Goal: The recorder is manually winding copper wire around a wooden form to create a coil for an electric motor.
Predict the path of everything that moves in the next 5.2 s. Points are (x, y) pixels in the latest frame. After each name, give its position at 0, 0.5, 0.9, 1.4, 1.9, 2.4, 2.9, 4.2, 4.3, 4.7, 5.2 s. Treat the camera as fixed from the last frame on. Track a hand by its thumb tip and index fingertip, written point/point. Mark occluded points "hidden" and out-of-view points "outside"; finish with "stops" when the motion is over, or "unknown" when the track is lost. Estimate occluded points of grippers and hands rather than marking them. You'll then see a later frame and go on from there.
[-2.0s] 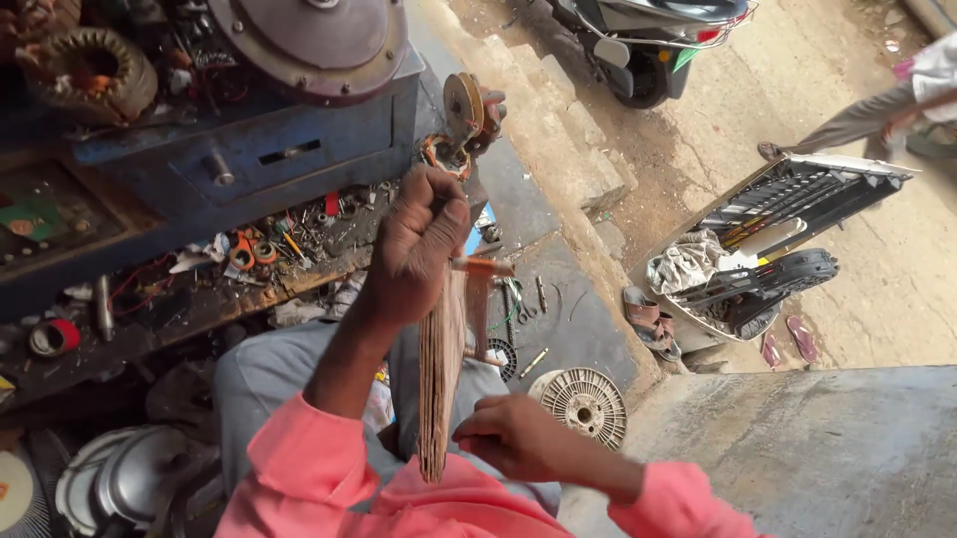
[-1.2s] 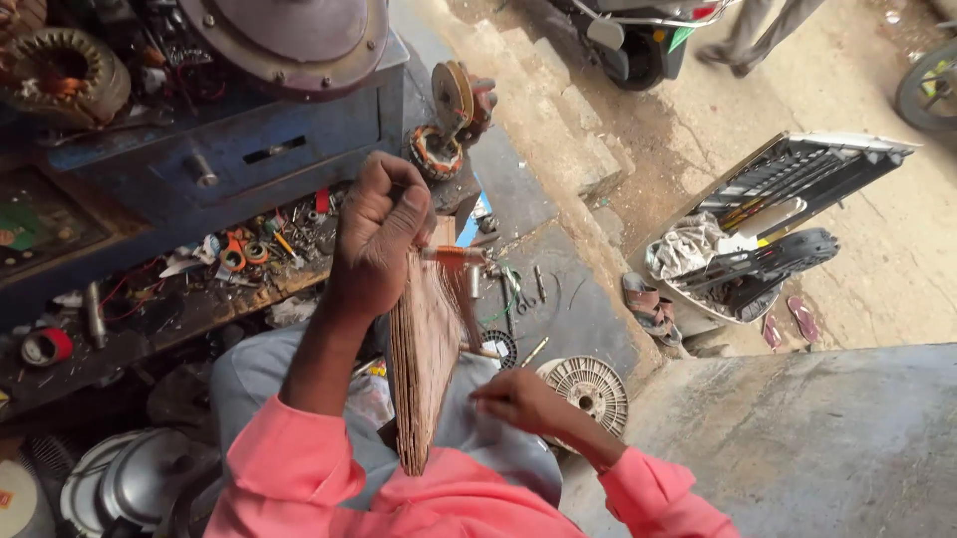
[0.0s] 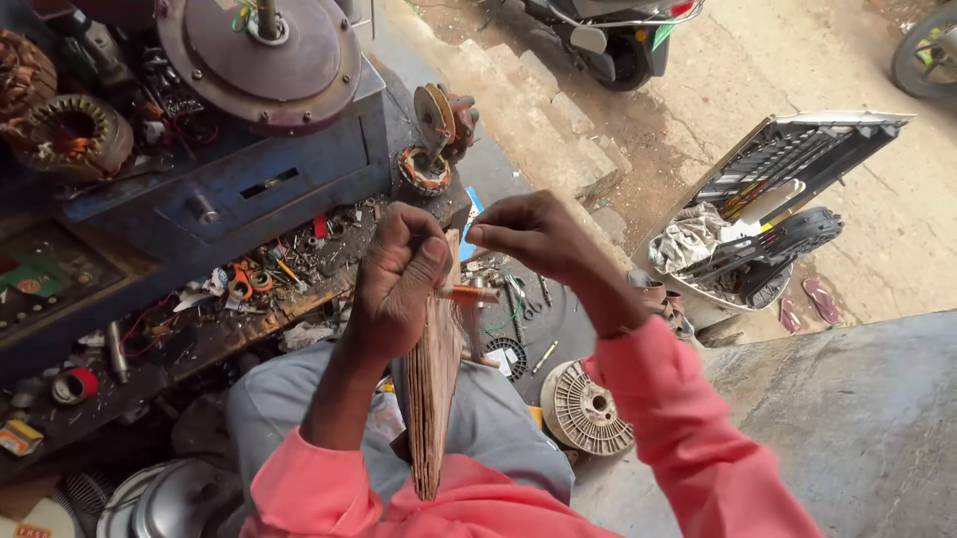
wooden winding form with pegs: (434, 366) (425, 349) (435, 364) (431, 351) (413, 358) (433, 365) (423, 347) (434, 353) (421, 348) (442, 353) (418, 346)
copper wire coil: (471, 317) (455, 299) (469, 314) (462, 299) (453, 316) (467, 318) (451, 312) (442, 323) (433, 321) (462, 300) (434, 306)
left hand: (437, 243)/(435, 243) (401, 210)/(400, 215) (436, 236)/(435, 236) (423, 213)/(421, 216) (394, 229)/(392, 231) (437, 244)/(435, 246) (403, 220)/(401, 224) (414, 238)/(411, 239) (390, 231)/(387, 230) (427, 233)/(422, 234) (381, 208)/(379, 212)
right hand: (480, 253)/(477, 257) (483, 430)/(475, 424) (476, 251)/(475, 254) (480, 426)/(468, 419) (491, 360)/(484, 359) (477, 304)/(474, 296) (494, 421)/(486, 414) (473, 307)/(474, 308) (481, 356)/(476, 351) (481, 346)/(473, 348) (486, 398)/(479, 391)

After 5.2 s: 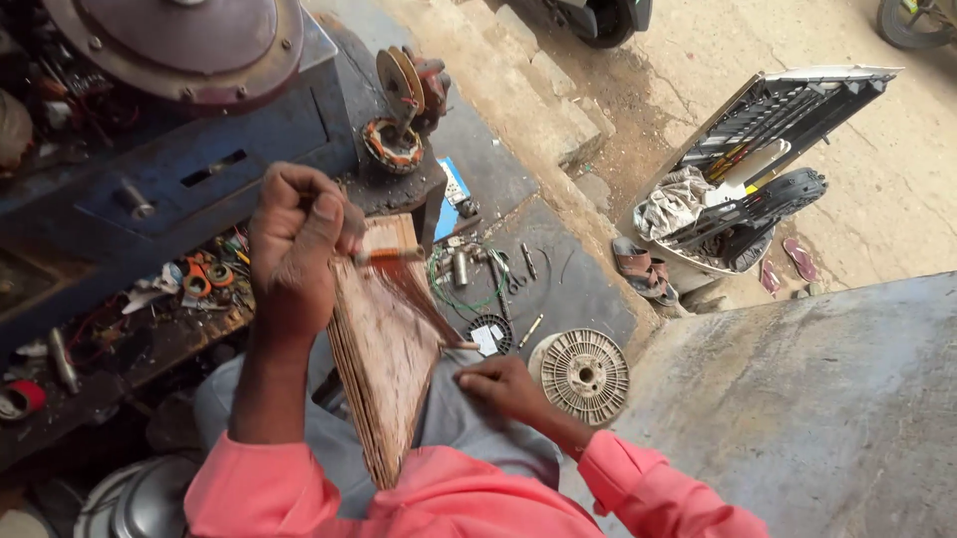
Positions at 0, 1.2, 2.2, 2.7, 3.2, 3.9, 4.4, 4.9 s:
wooden winding form with pegs: (384, 347) (413, 355) (404, 358) (386, 336) (402, 348) (403, 346) (392, 340) (379, 353)
copper wire coil: (410, 287) (444, 299) (438, 300) (411, 283) (431, 291) (438, 293) (432, 279) (427, 289)
left hand: (332, 194)/(331, 198) (405, 226)/(402, 227) (396, 229)/(394, 230) (333, 184)/(332, 188) (387, 205)/(383, 209) (394, 209)/(389, 211) (367, 175)/(365, 180) (342, 198)/(342, 201)
right hand: (468, 379)/(461, 372) (459, 244)/(450, 238) (446, 258)/(443, 257) (471, 391)/(463, 382) (454, 261)/(457, 263) (460, 240)/(460, 240) (464, 402)/(457, 395) (479, 341)/(466, 335)

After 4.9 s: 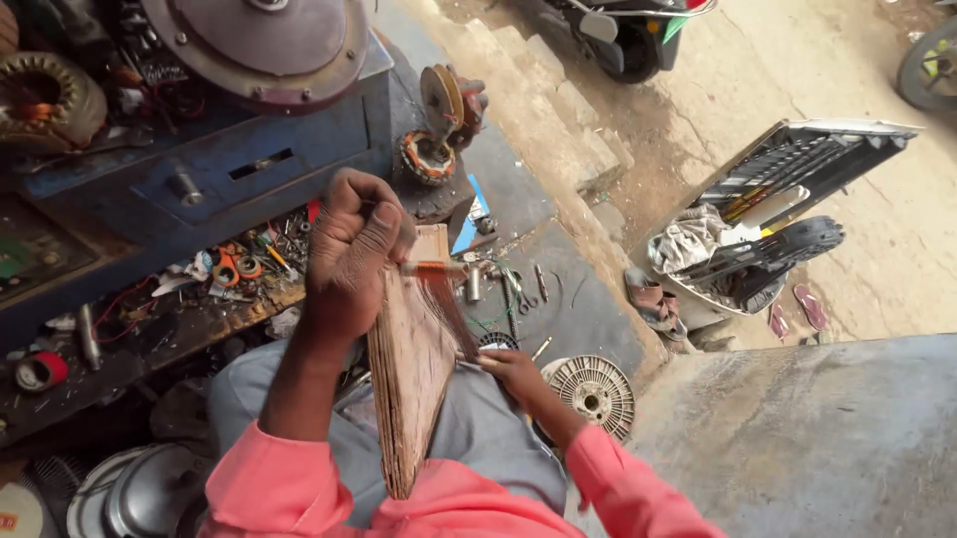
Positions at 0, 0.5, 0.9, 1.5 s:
wooden winding form with pegs: (413, 359) (444, 365) (424, 365) (444, 369)
copper wire coil: (444, 302) (471, 311) (440, 310) (460, 313)
left hand: (393, 204)/(391, 207) (449, 229)/(446, 230) (406, 222)/(406, 225) (440, 238)/(439, 240)
right hand: (492, 359)/(478, 351) (483, 258)/(478, 253) (479, 370)/(472, 370) (485, 258)/(482, 262)

